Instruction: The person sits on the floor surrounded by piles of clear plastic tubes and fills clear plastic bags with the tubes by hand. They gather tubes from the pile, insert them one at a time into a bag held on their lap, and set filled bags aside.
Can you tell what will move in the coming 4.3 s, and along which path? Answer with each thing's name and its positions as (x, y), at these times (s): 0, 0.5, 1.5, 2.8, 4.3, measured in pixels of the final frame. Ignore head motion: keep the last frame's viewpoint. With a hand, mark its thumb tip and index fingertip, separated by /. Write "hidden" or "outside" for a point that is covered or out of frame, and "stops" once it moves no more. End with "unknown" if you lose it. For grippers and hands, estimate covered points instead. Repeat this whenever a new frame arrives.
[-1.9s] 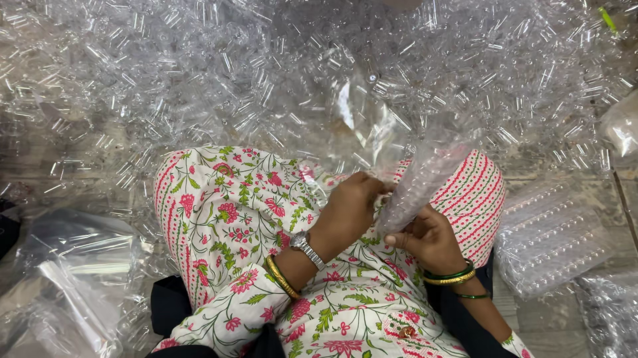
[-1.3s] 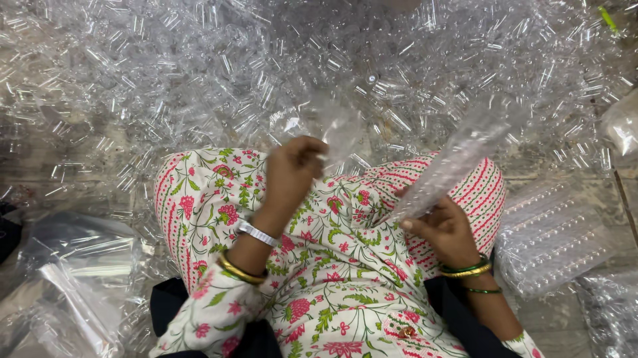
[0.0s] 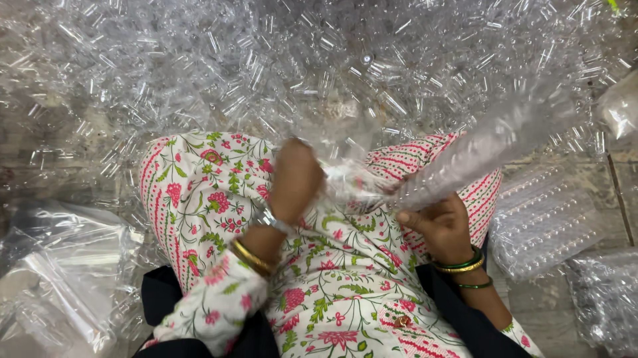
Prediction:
clear plastic bag: (341, 159) (336, 151) (332, 120) (314, 182) (314, 182)
stack of clear plastic tubes: (478, 149) (469, 151) (362, 158) hidden hidden
left hand: (313, 167)/(312, 167) (332, 213)/(346, 216) (335, 197)/(371, 128) (259, 103)/(259, 97) (298, 142)/(299, 134)
right hand: (401, 216)/(411, 182) (400, 217)/(411, 187) (385, 218)/(386, 189) outside outside

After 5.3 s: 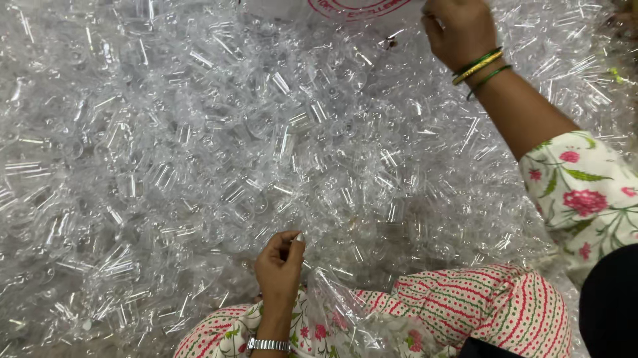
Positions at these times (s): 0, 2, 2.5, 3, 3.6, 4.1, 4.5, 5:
stack of clear plastic tubes: hidden hidden hidden hidden hidden (336, 269) (339, 278) (343, 282)
left hand: (299, 241)/(301, 235) (310, 235)/(310, 231) (306, 231)/(307, 227) (290, 224)/(286, 214) (325, 224)/(332, 225) (342, 276)/(338, 256) (336, 266)/(346, 270) (338, 269)/(349, 278)

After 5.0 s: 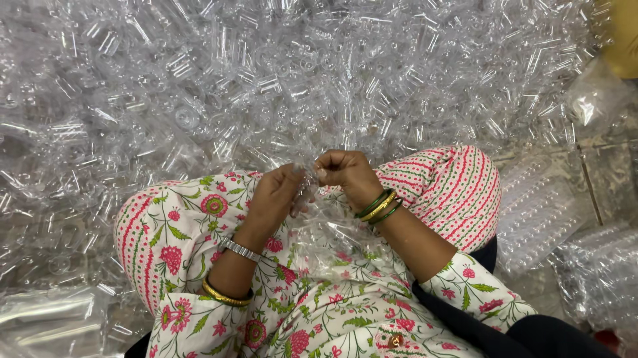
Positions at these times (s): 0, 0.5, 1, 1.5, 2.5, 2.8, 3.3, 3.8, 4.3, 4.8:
stack of clear plastic tubes: (305, 184) (293, 168) (298, 171) (274, 154) (249, 159) (236, 152) (254, 161) (304, 159) (296, 164) (300, 176)
left hand: (296, 164)/(311, 179) (267, 143)/(298, 154) (298, 158)/(302, 156) (265, 154)/(273, 139) (257, 156)/(249, 145) (219, 144)/(230, 132) (235, 141)/(257, 142) (310, 165)/(294, 132) (283, 149)/(295, 133) (287, 161)/(299, 161)
right hand: (318, 171)/(316, 171) (308, 134)/(317, 100) (329, 131)/(333, 111) (282, 185)/(286, 145) (316, 162)/(312, 150) (338, 145)/(338, 138) (299, 140)/(299, 123) (323, 141)/(314, 120) (318, 151)/(309, 134) (319, 155)/(307, 145)

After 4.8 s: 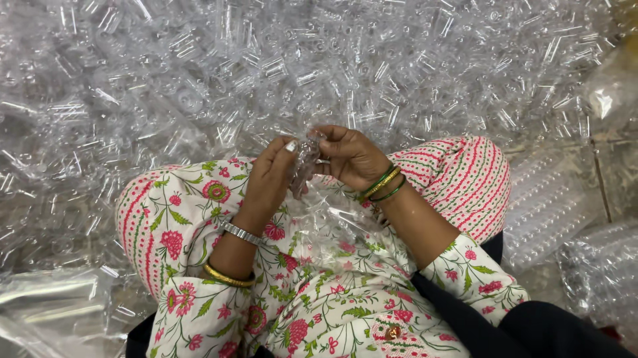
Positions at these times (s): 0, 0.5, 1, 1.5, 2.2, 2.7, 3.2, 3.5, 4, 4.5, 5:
stack of clear plastic tubes: (304, 164) (287, 157) (298, 162) (304, 158) (293, 159) (303, 155) (302, 152) (308, 158) (303, 141) (307, 146) (305, 140)
left hand: (291, 148)/(304, 149) (274, 136)/(285, 147) (280, 132)/(304, 132) (294, 140)/(308, 144) (288, 141)/(295, 139) (295, 141)/(305, 140) (285, 132)/(304, 141) (300, 140)/(314, 140) (285, 137)/(302, 131) (294, 139)/(306, 147) (291, 139)/(296, 118)
right hand: (324, 143)/(312, 133) (317, 150)/(318, 146) (345, 112)/(344, 87) (333, 123)/(321, 104) (335, 123)/(333, 120) (332, 99)/(335, 74) (335, 123)/(340, 102) (354, 83)/(349, 77) (325, 144)/(324, 118) (341, 121)/(335, 92) (328, 166)/(313, 157)

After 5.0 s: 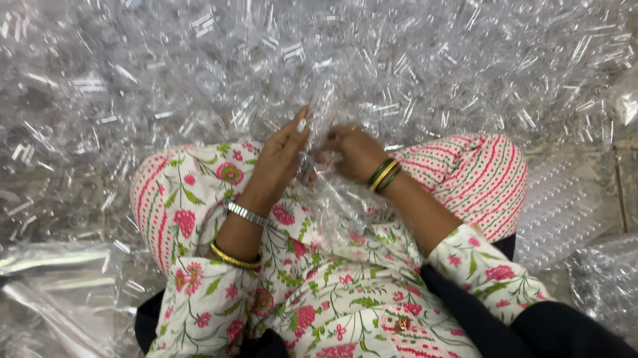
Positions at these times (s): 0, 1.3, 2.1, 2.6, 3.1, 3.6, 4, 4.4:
stack of clear plastic tubes: (318, 129) (342, 127) (318, 115) (342, 129) (344, 108) (349, 129) (360, 118) (364, 119)
left hand: (304, 127)/(310, 108) (324, 158)/(324, 113) (305, 140)/(305, 102) (324, 158)/(328, 117) (318, 152)/(318, 113) (324, 163)/(330, 132) stops
right hand: (339, 158)/(324, 147) (379, 98)/(369, 76) (343, 130)/(331, 123) (395, 74)/(389, 55) (368, 116)/(366, 85) (438, 57)/(419, 52) (414, 76)/(396, 51) (417, 85)/(411, 65)

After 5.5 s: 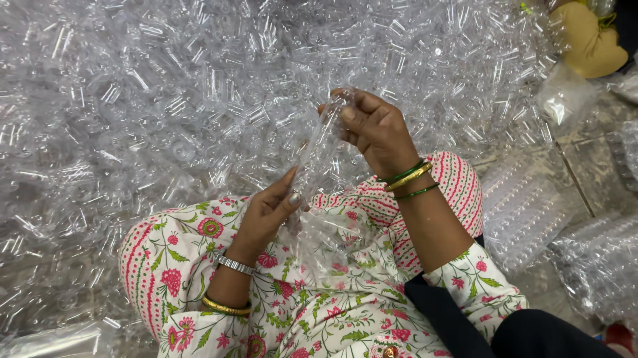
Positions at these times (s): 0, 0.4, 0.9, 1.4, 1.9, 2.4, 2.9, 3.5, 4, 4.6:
stack of clear plastic tubes: (321, 149) (321, 147) (307, 133) (211, 139) (246, 129) (300, 137) (303, 142) (304, 143) (316, 155) (259, 171)
left hand: (296, 199)/(297, 169) (298, 196)/(297, 164) (289, 186)/(283, 152) (216, 167)/(203, 138) (254, 173)/(240, 145) (290, 185)/(279, 155) (293, 187)/(276, 154) (294, 182)/(273, 155) (305, 174)/(293, 142) (329, 281)/(283, 247)
right hand: (353, 108)/(340, 95) (355, 101)/(344, 83) (385, 94)/(380, 79) (282, 225)/(276, 201) (297, 214)/(284, 177) (331, 87)/(317, 77) (340, 99)/(329, 93) (338, 98)/(335, 102) (347, 146)/(340, 121) (307, 192)/(298, 162)

